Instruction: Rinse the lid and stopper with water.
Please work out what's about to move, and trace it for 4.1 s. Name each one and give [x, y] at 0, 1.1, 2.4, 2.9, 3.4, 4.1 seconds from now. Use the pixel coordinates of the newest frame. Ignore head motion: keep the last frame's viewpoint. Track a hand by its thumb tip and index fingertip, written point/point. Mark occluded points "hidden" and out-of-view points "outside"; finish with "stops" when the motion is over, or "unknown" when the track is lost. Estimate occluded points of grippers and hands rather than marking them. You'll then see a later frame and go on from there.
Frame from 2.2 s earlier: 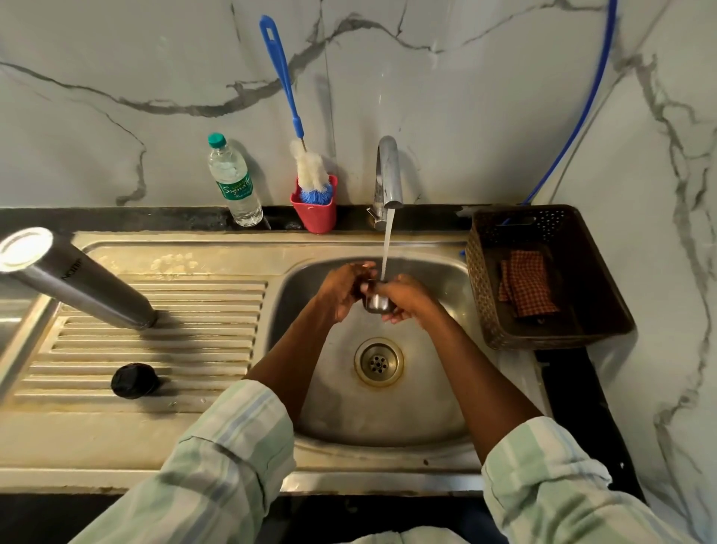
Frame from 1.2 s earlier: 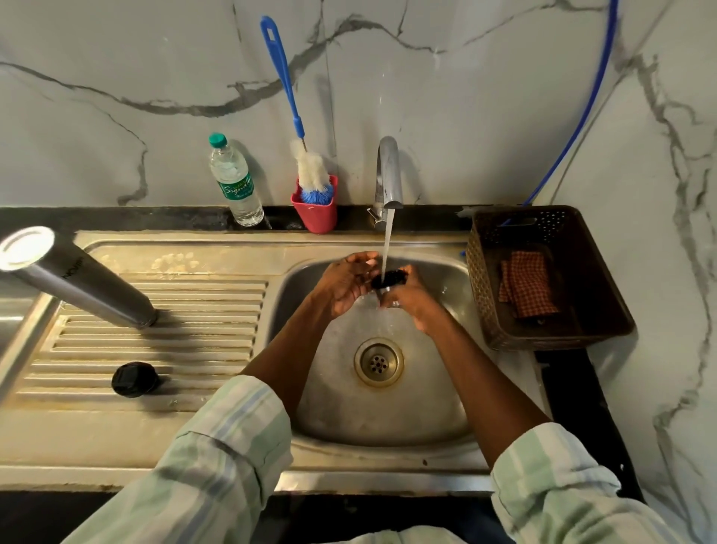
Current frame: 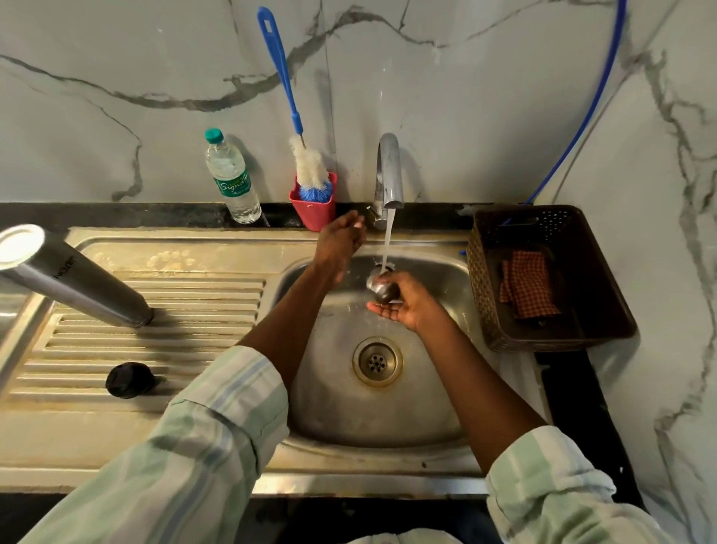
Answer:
steel thermos lid: [383, 286] [390, 306] [336, 338] [189, 365] [187, 368] [193, 365]
black thermos stopper: [130, 380] [130, 380] [130, 380] [130, 376] [151, 368] [260, 317]
left hand: [361, 228]/[359, 218] [352, 316]/[357, 323] [281, 358]/[287, 344] [106, 388]/[101, 366] [146, 393]/[118, 362] [268, 345]/[232, 321]
right hand: [374, 283]/[376, 284] [383, 319]/[401, 287] [324, 350]/[350, 322] [178, 387]/[197, 342] [167, 386]/[198, 337] [241, 325]/[244, 316]

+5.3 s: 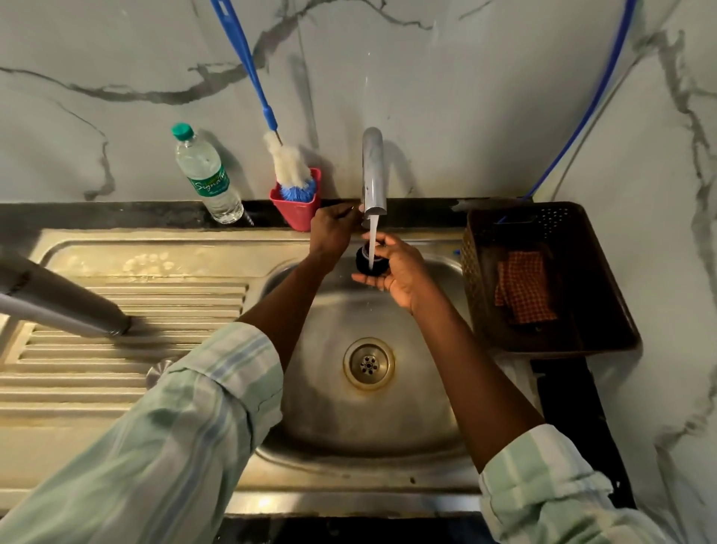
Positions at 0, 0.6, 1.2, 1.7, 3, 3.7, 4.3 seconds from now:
black thermos stopper: [372, 260] [371, 286] [371, 283] [369, 273] [371, 283] [372, 280] [378, 288]
left hand: [359, 218]/[367, 217] [359, 283]/[369, 270] [355, 277]/[365, 267] [346, 274]/[357, 270] [357, 272]/[355, 268] [352, 219]/[359, 208] [340, 282]/[349, 276]
right hand: [371, 251]/[362, 241] [370, 271]/[365, 269] [373, 263]/[371, 264] [383, 257]/[370, 272] [367, 275]/[366, 271] [362, 302]/[368, 269] [366, 305]/[385, 278]

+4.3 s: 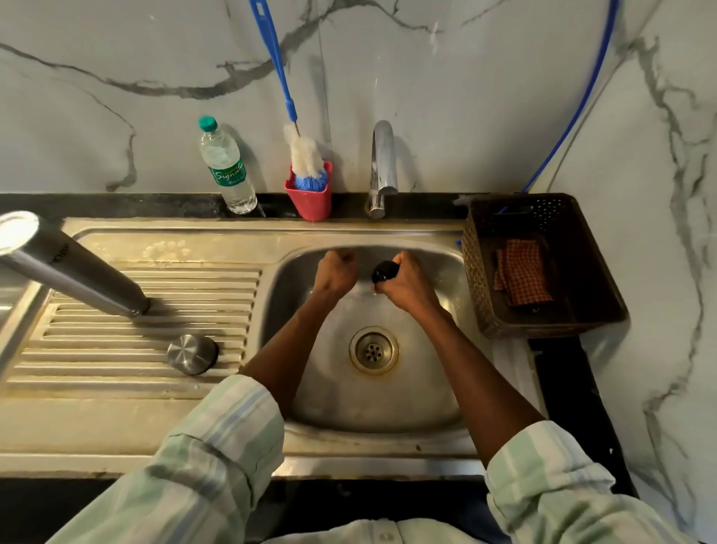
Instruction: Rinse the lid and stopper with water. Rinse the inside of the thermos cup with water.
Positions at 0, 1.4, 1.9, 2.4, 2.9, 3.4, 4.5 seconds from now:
black thermos stopper: [385, 271] [331, 318] [134, 356] stops
steel thermos body: [69, 267] [69, 267] [69, 267] [69, 267] [69, 267] [70, 269] [393, 296]
left hand: [350, 266]/[358, 262] [271, 336]/[283, 314] [71, 363]/[82, 341] [65, 371]/[74, 351] [46, 313]/[64, 310] [49, 265]/[86, 286] [358, 248]/[364, 243]
right hand: [373, 287]/[392, 263] [314, 324]/[348, 301] [116, 376]/[126, 338] [114, 379]/[140, 337] [83, 309]/[114, 298] [75, 256]/[73, 269] [371, 306]/[394, 271]

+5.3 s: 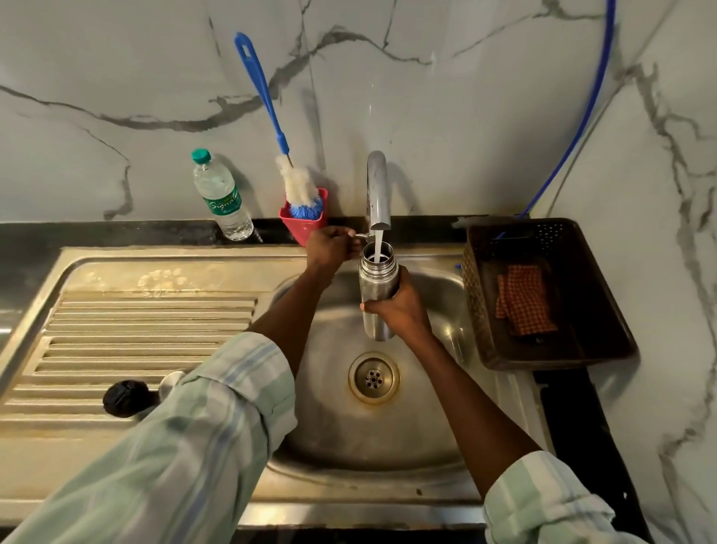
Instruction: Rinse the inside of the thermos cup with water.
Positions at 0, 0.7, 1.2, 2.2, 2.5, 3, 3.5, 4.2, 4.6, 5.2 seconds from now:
steel thermos body: [379, 293] [376, 303] [376, 304] [380, 323] [377, 337] [379, 322] [380, 341] stops
left hand: [347, 240]/[355, 240] [347, 240]/[352, 240] [368, 230]/[371, 223] [369, 347]/[375, 296] [385, 353]/[379, 299] [370, 304]/[375, 295] [361, 297]/[376, 299] stops
right hand: [362, 306]/[384, 270] [360, 323]/[380, 285] [362, 327]/[379, 286] [356, 337]/[384, 309] [360, 341]/[385, 320] [361, 340]/[385, 307] [362, 348]/[385, 322] stops

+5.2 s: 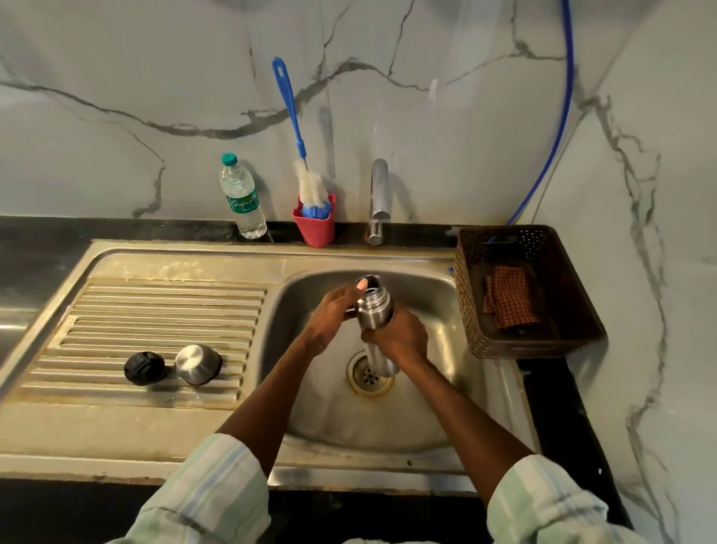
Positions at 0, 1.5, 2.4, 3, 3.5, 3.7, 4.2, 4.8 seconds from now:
steel thermos body: [378, 325] [368, 357] [394, 280] [379, 284] [380, 286] [375, 287] [378, 285] [360, 276]
left hand: [363, 283]/[375, 287] [359, 301]/[366, 321] [381, 224]/[376, 218] [368, 228]/[371, 225] [398, 280]/[380, 251] [396, 274]/[374, 245] [392, 256]/[373, 239] [313, 244]/[315, 249]
right hand: [363, 330]/[382, 311] [364, 322]/[372, 334] [408, 288]/[380, 304] [394, 289]/[364, 303] [388, 287]/[365, 300] [395, 289]/[387, 292] [357, 268]/[380, 243] [390, 275]/[384, 274]

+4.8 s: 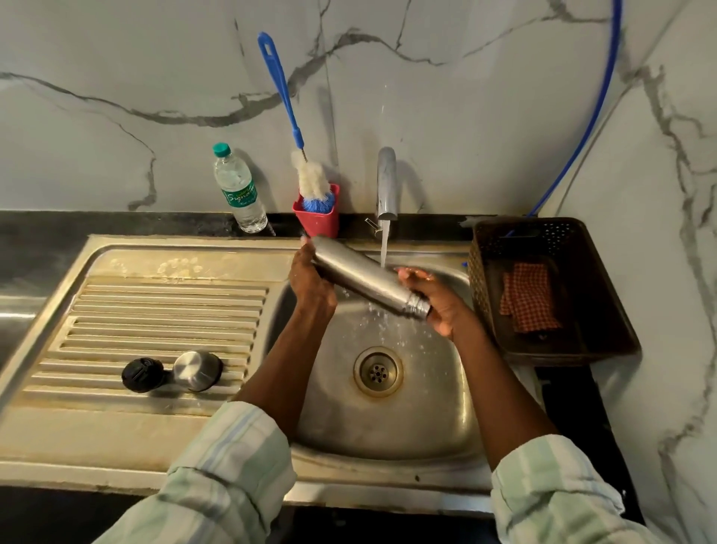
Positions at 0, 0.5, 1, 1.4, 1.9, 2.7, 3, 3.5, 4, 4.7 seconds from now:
steel thermos body: [366, 277] [361, 289] [380, 282] [394, 330] [392, 342] [394, 321] [388, 325] [325, 316] [124, 290] [94, 292]
left hand: [315, 242]/[317, 247] [341, 318]/[352, 311] [384, 301]/[374, 284] [352, 284]/[364, 289] [374, 237]/[386, 229] [346, 321]/[362, 307] [339, 335]/[347, 320] [346, 350]/[314, 297] [143, 300]/[110, 271] [111, 304]/[73, 263]
right hand: [398, 277]/[392, 274] [344, 268]/[375, 236] [356, 273]/[390, 238] [368, 284]/[383, 291] [385, 304]/[383, 325] [387, 330]/[366, 344] [383, 339]/[359, 351] [341, 330]/[323, 337] [196, 303]/[196, 306] [175, 311]/[171, 304]

